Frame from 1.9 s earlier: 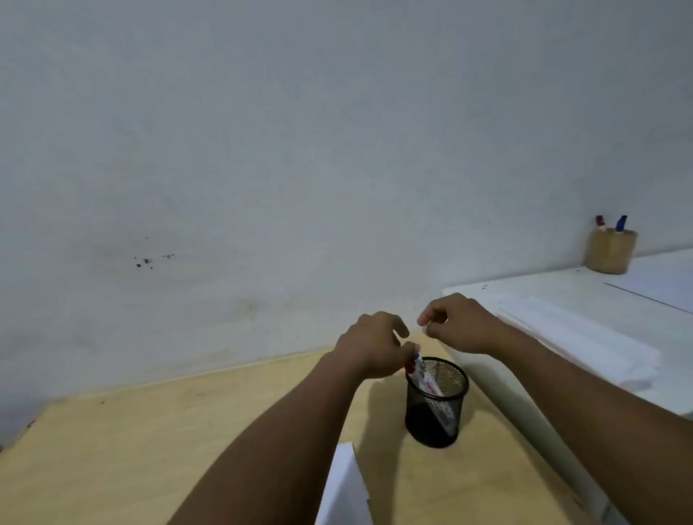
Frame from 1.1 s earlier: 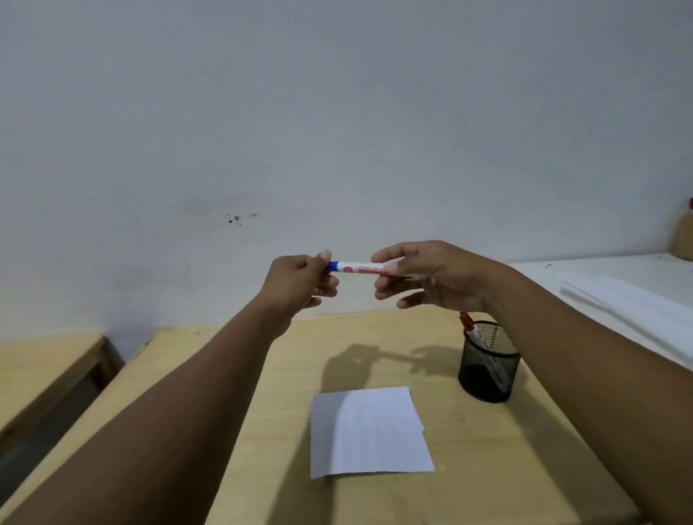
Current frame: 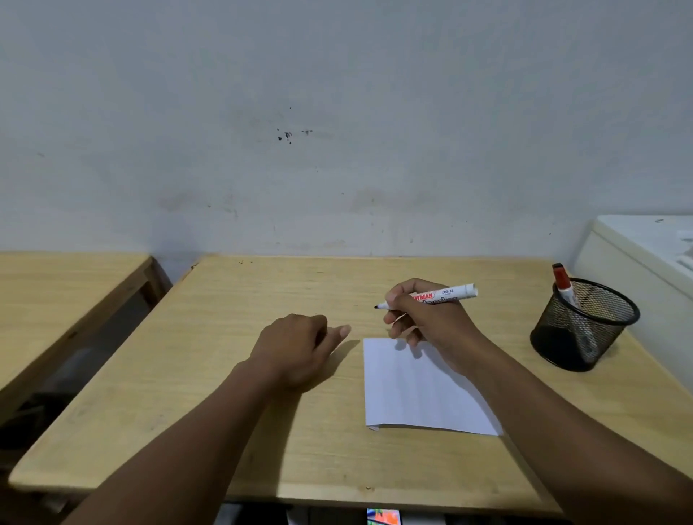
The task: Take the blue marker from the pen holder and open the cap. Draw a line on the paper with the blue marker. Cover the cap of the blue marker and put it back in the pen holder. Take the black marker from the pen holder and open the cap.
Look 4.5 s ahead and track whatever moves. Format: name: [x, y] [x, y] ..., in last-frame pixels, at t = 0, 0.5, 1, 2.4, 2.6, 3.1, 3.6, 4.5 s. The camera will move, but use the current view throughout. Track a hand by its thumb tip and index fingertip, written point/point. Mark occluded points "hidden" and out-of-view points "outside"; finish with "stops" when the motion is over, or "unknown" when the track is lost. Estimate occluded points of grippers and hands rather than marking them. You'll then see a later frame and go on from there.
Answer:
blue marker: [429, 298] [418, 324] [408, 326] [525, 222] [528, 222] [569, 227] [586, 252] hidden
blue marker cap: [324, 330] [329, 342] [331, 341] [455, 229] [462, 230] [507, 220] [546, 223] hidden
black marker: [580, 313] [580, 313] [580, 313] hidden hidden hidden hidden [565, 252]
black marker cap: [562, 271] [562, 271] [562, 271] hidden hidden hidden hidden [533, 216]
left hand: [345, 324]/[320, 346] [374, 371]/[342, 320] [376, 372]/[340, 322] [455, 220]/[455, 233] [463, 217]/[463, 236] [502, 205]/[507, 229] [549, 203]/[536, 226] [538, 199]/[538, 205]
right hand: [390, 298]/[388, 303] [381, 323]/[383, 331] [372, 336]/[381, 342] [488, 220]/[482, 223] [490, 214]/[489, 222] [528, 214]/[518, 221] [649, 235]/[638, 252] [575, 211]/[573, 216]

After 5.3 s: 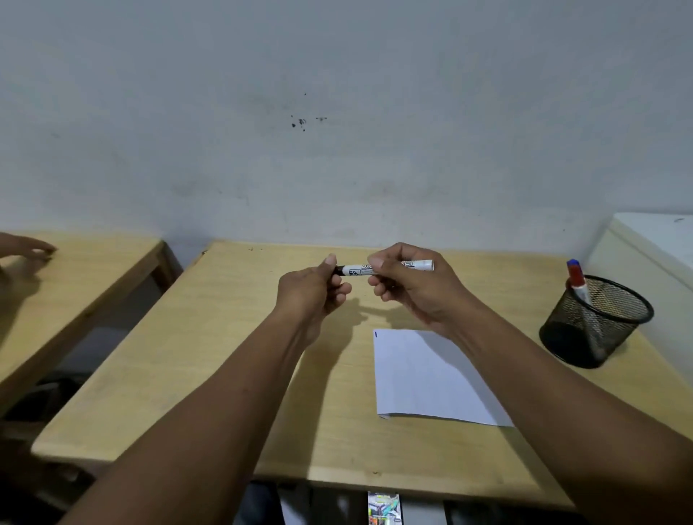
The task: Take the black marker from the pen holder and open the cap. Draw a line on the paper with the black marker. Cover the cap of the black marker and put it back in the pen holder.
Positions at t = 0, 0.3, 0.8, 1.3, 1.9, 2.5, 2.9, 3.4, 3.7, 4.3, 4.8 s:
black marker: [384, 267] [417, 256] [436, 300] [431, 315] [435, 305] [569, 205] [611, 216] [624, 224] [601, 243] [589, 309] [589, 309]
black marker cap: [337, 271] [317, 277] [338, 304] [361, 331] [360, 331] [450, 220] [512, 220] [547, 222] [544, 232] [577, 277] [577, 277]
red marker: [588, 311] [588, 311] [588, 311] [588, 311] [588, 311] [588, 311] [588, 311] [588, 311] [588, 311] [581, 289] [574, 270]
red marker cap: [577, 276] [577, 276] [577, 276] [577, 276] [577, 276] [577, 276] [577, 276] [577, 276] [577, 276] [563, 251] [550, 230]
left hand: [334, 258]/[341, 274] [313, 263]/[319, 281] [368, 315]/[353, 330] [388, 347]/[361, 328] [382, 335]/[359, 330] [446, 214]/[450, 221] [516, 215]/[520, 222] [554, 215]/[549, 226] [551, 223]/[543, 237] [593, 275]/[584, 251] [562, 215]/[543, 221]
right hand: [373, 264]/[372, 269] [405, 256]/[398, 254] [410, 296]/[401, 300] [389, 316]/[397, 324] [396, 309]/[401, 316] [546, 199]/[528, 208] [588, 208]/[574, 215] [606, 208]/[600, 218] [682, 196]/[656, 236] [644, 237]/[642, 258] [590, 215]/[591, 228]

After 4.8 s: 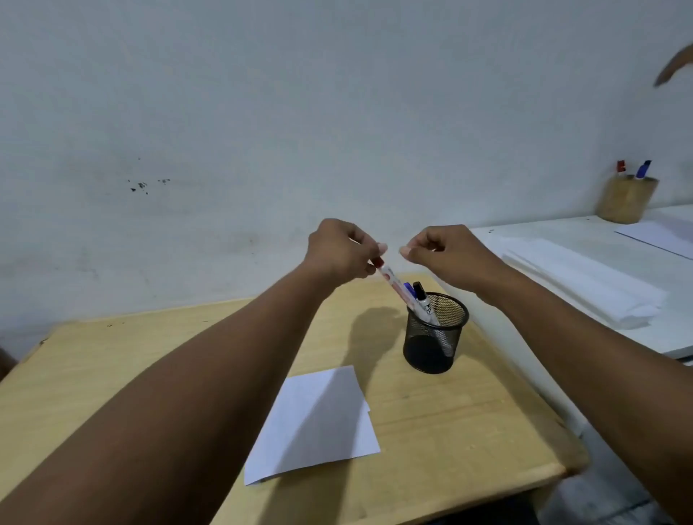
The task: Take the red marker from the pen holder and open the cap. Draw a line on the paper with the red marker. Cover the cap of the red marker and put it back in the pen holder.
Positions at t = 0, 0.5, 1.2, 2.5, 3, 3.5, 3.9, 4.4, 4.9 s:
red marker: [403, 292] [272, 306] [296, 278] [301, 359] [297, 363] [314, 286] [368, 260] [395, 260] [413, 285]
red marker cap: [377, 262] [220, 290] [183, 354] hidden hidden hidden [300, 281] [346, 270] [379, 264]
left hand: [383, 248]/[372, 254] [219, 280]/[221, 294] [179, 333]/[172, 370] [261, 423]/[226, 390] [260, 424]/[224, 392] [224, 348]/[221, 351] [296, 280]/[305, 283] [343, 272]/[350, 273] [374, 260]/[376, 265]
right hand: [401, 246]/[406, 255] [252, 292]/[254, 298] [272, 277]/[258, 281] [261, 377]/[273, 382] [259, 388]/[271, 388] [290, 285]/[283, 291] [349, 257]/[346, 268] [370, 256]/[373, 264] [457, 243]/[465, 276]

